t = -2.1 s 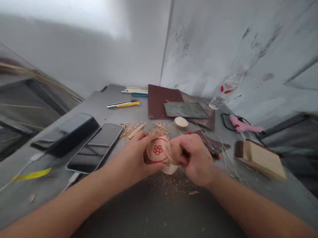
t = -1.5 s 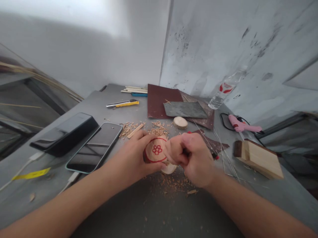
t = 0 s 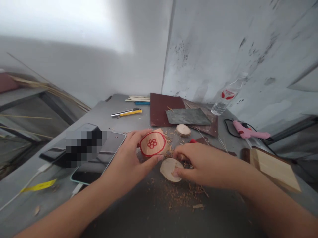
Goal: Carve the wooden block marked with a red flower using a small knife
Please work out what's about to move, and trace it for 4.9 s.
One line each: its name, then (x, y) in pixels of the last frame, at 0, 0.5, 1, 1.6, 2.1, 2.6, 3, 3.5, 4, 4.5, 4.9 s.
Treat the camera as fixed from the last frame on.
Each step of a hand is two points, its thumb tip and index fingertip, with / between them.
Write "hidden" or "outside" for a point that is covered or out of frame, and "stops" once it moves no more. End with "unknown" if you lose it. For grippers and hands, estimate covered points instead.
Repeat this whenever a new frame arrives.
wooden block with red flower: (153, 144) (153, 142) (157, 145) (162, 154) (166, 154) (164, 153) (164, 155) (168, 153) (178, 163) (172, 166) (172, 161)
small wooden-handled carving knife: hidden hidden (180, 167) (182, 153) hidden hidden hidden hidden hidden hidden hidden
round wood slice with bark edge: (171, 169) (168, 173) (167, 180) (173, 172) stops
left hand: (159, 154)/(155, 133) (161, 150)/(154, 133) (160, 156)/(160, 134) (164, 165)/(166, 144) (161, 152)/(161, 137) (161, 151)/(160, 139) (162, 153)/(164, 145) (164, 157)/(164, 139) (163, 170)/(177, 166) (167, 180)/(173, 153) (167, 177)/(171, 149)
right hand: (179, 171)/(183, 167) (173, 182)/(170, 172) (173, 169)/(180, 179) (180, 158)/(172, 154) (180, 157)/(178, 150) (179, 154)/(179, 148) unknown

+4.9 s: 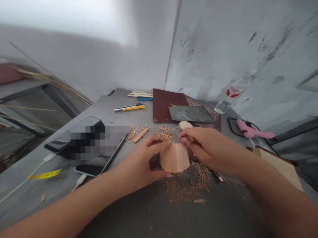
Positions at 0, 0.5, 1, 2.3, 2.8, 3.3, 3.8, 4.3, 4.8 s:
wooden block with red flower: (174, 157) (174, 157) (171, 154) (169, 150) (172, 153) (170, 158) (174, 153) (169, 154) (169, 146)
small wooden-handled carving knife: hidden (209, 139) (193, 145) (196, 149) (195, 151) (193, 140) (202, 147) (206, 140) (214, 143)
left hand: (169, 172)/(173, 145) (166, 169)/(176, 148) (170, 165)/(170, 147) (171, 155)/(170, 149) (172, 153)/(177, 150) (171, 152)/(174, 156) (172, 152)/(174, 148) (169, 155)/(168, 148) (166, 148)/(163, 141)
right hand: (186, 140)/(188, 148) (210, 107)/(199, 157) (194, 119)/(185, 157) (196, 127)/(197, 162) (197, 128)/(197, 164) (204, 116)/(196, 150) (218, 118)/(202, 157) (217, 115)/(207, 150) (217, 127)/(218, 153)

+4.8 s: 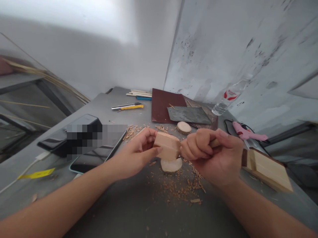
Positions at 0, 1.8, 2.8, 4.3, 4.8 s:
wooden block with red flower: (167, 146) (160, 145) (163, 162) (161, 157) (162, 157)
small wooden-handled carving knife: (213, 143) (200, 138) (206, 138) (189, 154) (200, 142)
left hand: (164, 148)/(162, 141) (169, 142)/(158, 139) (165, 187)/(172, 146) (162, 174)/(174, 165) (159, 173)/(175, 162)
right hand: (216, 128)/(216, 153) (190, 121)/(201, 147) (206, 118)/(210, 153) (185, 140)/(194, 169) (201, 133)/(205, 157)

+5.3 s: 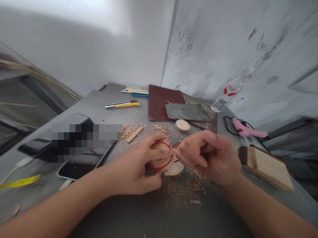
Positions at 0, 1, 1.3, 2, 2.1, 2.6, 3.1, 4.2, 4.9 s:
small wooden-handled carving knife: (204, 150) (199, 163) (201, 161) (204, 154) (199, 161) (204, 154) (208, 146) (213, 147) (210, 151)
left hand: (155, 176)/(174, 161) (158, 172)/(173, 167) (159, 171)/(167, 171) (158, 171)/(175, 163) (158, 172)/(173, 165) (158, 172)/(168, 171) (156, 171)/(175, 159) (155, 168)/(174, 162) (156, 171)/(166, 172)
right hand: (201, 132)/(209, 165) (191, 149)/(202, 179) (168, 158)/(184, 178) (200, 138)/(206, 168) (194, 144)/(200, 174) (162, 155)/(181, 173) (207, 129)/(212, 158) (209, 131)/(216, 160) (170, 153)/(184, 175)

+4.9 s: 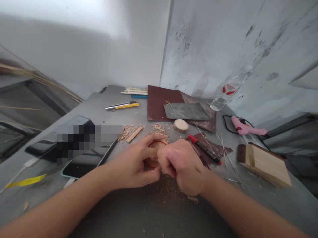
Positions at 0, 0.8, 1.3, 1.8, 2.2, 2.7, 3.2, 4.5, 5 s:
wooden block with red flower: (155, 152) (158, 155) stops
small wooden-handled carving knife: (203, 150) (200, 154) (185, 166) (197, 159) (181, 177) (189, 164) (199, 165) hidden (210, 147)
left hand: (155, 170)/(164, 170) (154, 170)/(173, 160) (155, 172)/(168, 170) (156, 174)/(172, 162) (157, 173)/(171, 164) (155, 172)/(170, 166) (158, 174)/(173, 165) (165, 178)/(171, 165) (159, 172)/(172, 163)
right hand: (165, 152)/(179, 173) (196, 140)/(206, 166) (178, 150)/(187, 178) (196, 143)/(205, 173) (180, 159)/(185, 189) (182, 147)/(190, 177) (191, 154)/(202, 181) (157, 177)/(174, 195) (203, 133)/(211, 163)

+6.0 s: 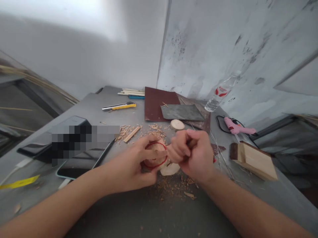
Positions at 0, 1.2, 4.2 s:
wooden block with red flower: (155, 154) (154, 156) (162, 147)
small wooden-handled carving knife: (191, 143) (185, 152) hidden
left hand: (152, 171)/(165, 167) (149, 173)/(167, 161) (163, 169)/(159, 132)
right hand: (184, 131)/(191, 153) (178, 139)/(187, 162) (189, 174)/(184, 160)

